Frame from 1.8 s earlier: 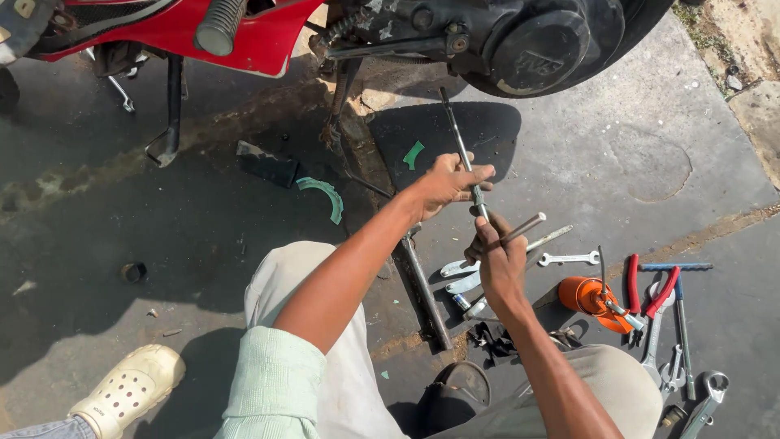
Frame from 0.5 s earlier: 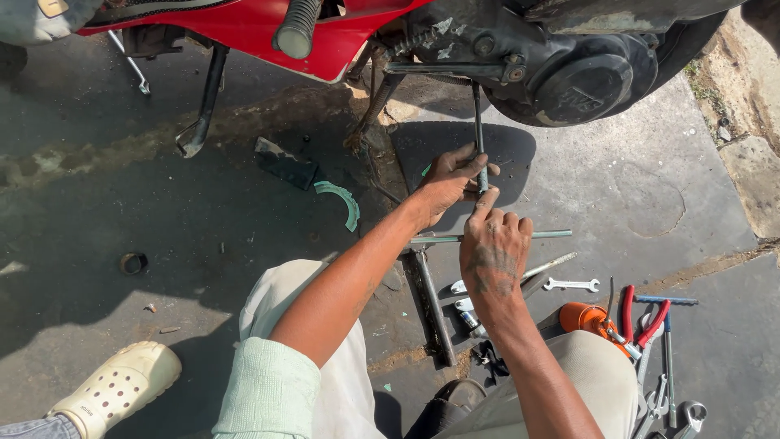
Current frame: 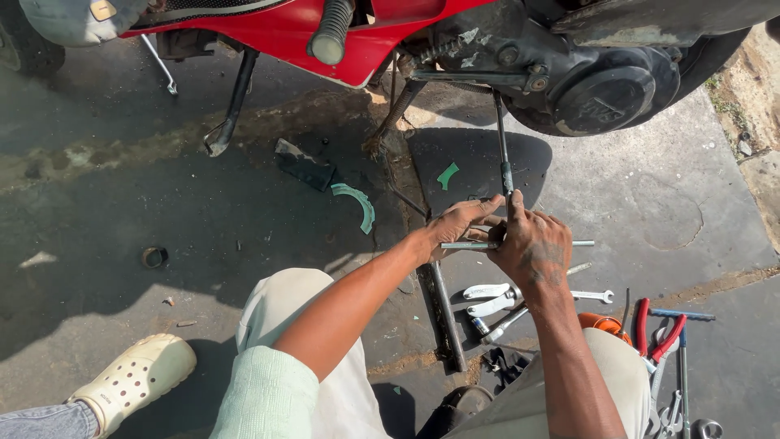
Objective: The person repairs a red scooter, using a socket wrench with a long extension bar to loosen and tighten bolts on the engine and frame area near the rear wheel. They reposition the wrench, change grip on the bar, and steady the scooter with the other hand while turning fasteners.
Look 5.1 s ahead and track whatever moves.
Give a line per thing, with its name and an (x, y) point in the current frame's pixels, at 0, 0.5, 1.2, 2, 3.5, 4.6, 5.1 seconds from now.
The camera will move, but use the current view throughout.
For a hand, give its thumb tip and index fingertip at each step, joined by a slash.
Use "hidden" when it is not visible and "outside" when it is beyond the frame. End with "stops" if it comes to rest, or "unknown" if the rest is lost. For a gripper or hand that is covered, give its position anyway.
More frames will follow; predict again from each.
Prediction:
T-handle socket wrench with long extension bar: (506, 177) (500, 175) (502, 170) (497, 173) (489, 197) (462, 147) (464, 140)
left hand: (495, 196)/(508, 207) (452, 174)/(499, 192) (467, 177)/(507, 191) (498, 111)/(510, 106) (465, 95)/(465, 103) (454, 137)/(474, 150) (387, 138)/(460, 153)
right hand: (490, 241)/(516, 195) (478, 248)/(507, 195) (480, 241)/(509, 187) (491, 227)/(498, 192) (505, 238)/(504, 222) (461, 198)/(454, 169) (457, 214)/(451, 177)

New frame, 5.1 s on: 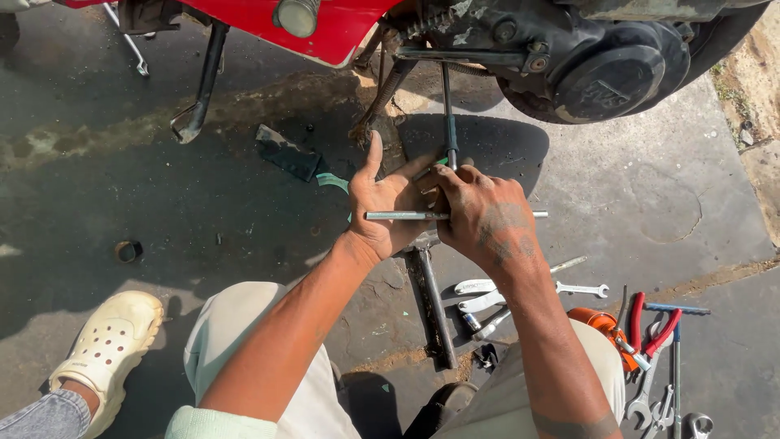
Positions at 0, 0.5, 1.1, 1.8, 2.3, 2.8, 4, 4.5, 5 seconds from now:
T-handle socket wrench with long extension bar: (451, 137) (446, 136) (446, 133) (619, 167) (681, 135) (674, 153) (703, 122) (702, 108) (731, 112)
left hand: (367, 134)/(446, 150) (348, 137)/(431, 123) (373, 122)/(431, 116) (520, 111)/(506, 77) (524, 69)/(528, 27) (507, 80)/(529, 28) (524, 106)/(542, 27) outside outside
right hand: (444, 215)/(437, 176) (441, 221)/(426, 179) (434, 215)/(433, 162) (620, 224)/(636, 206) (719, 185)/(723, 176) (683, 183)/(686, 184) (713, 165)/(712, 147) (715, 176)/(735, 166) (702, 177)/(722, 174)

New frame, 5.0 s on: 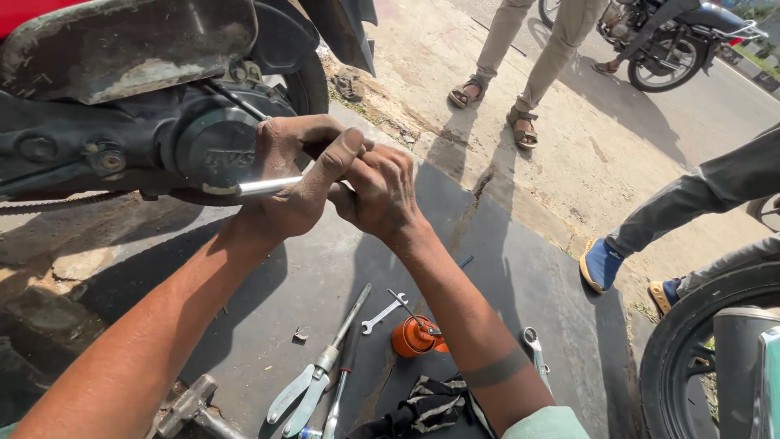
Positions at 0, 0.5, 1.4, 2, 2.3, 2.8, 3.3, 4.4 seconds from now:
T-handle socket wrench with long extension bar: (264, 121) (278, 116) (285, 132) (308, 134) (268, 133) (259, 155) (239, 146) (231, 147)
left hand: (359, 135)/(365, 148) (383, 142)/(365, 161) (421, 125)/(372, 104) (428, 114)/(401, 89) (390, 144)/(348, 101) (78, 118)/(83, 62) (134, 108)/(111, 71) (74, 81)/(82, 96)
right hand: (317, 179)/(336, 167) (341, 171)/(352, 177) (347, 196)/(336, 140) (354, 171)/(355, 137) (346, 185)/(349, 165) (301, 193)/(323, 177) (290, 190)/(302, 174) (276, 177)/(285, 167)

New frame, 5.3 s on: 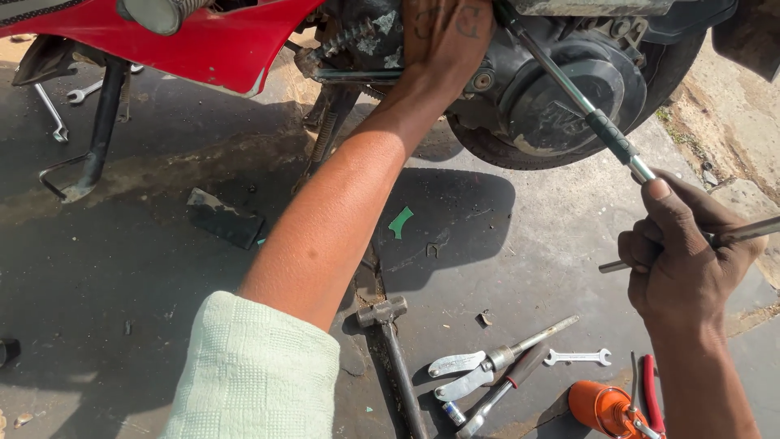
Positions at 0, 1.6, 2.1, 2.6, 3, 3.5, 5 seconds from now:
T-handle socket wrench with long extension bar: (611, 137) (563, 162) (612, 144) (597, 153) (595, 153) (545, 178) (528, 166)
right hand: (658, 189)/(645, 185) (565, 217)/(577, 196) (623, 198)/(647, 180) (607, 201)/(613, 182) (600, 203)/(607, 184) (537, 220)/(550, 200) (516, 208)/(527, 188)

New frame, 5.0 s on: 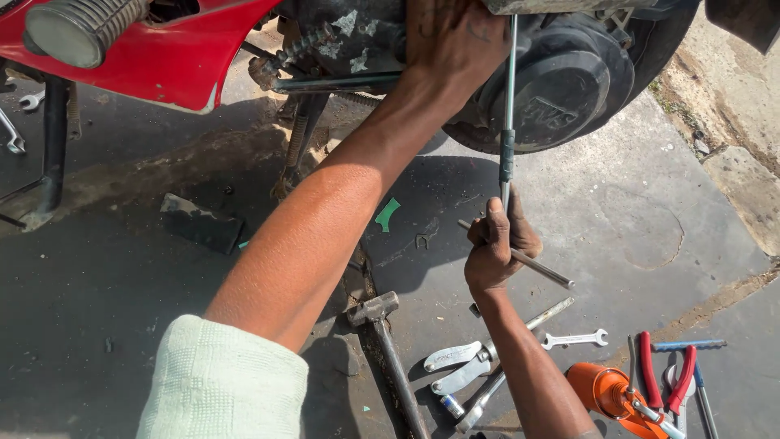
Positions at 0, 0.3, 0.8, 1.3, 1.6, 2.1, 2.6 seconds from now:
T-handle socket wrench with long extension bar: (507, 156) (518, 144) (530, 145) (557, 143) (559, 129) (588, 115) (604, 107)
left hand: (504, 11)/(486, 18) (497, 2)/(478, 17) (481, 11)/(474, 7) (503, 10)/outside (514, 10)/outside (514, 10)/outside (506, 19)/outside
right hand: (495, 202)/(507, 179) (513, 195)/(521, 174) (531, 203)/(539, 179) (571, 217)/(584, 182) (568, 203)/(593, 174) (597, 183)/(622, 158) (620, 173)/(637, 144)

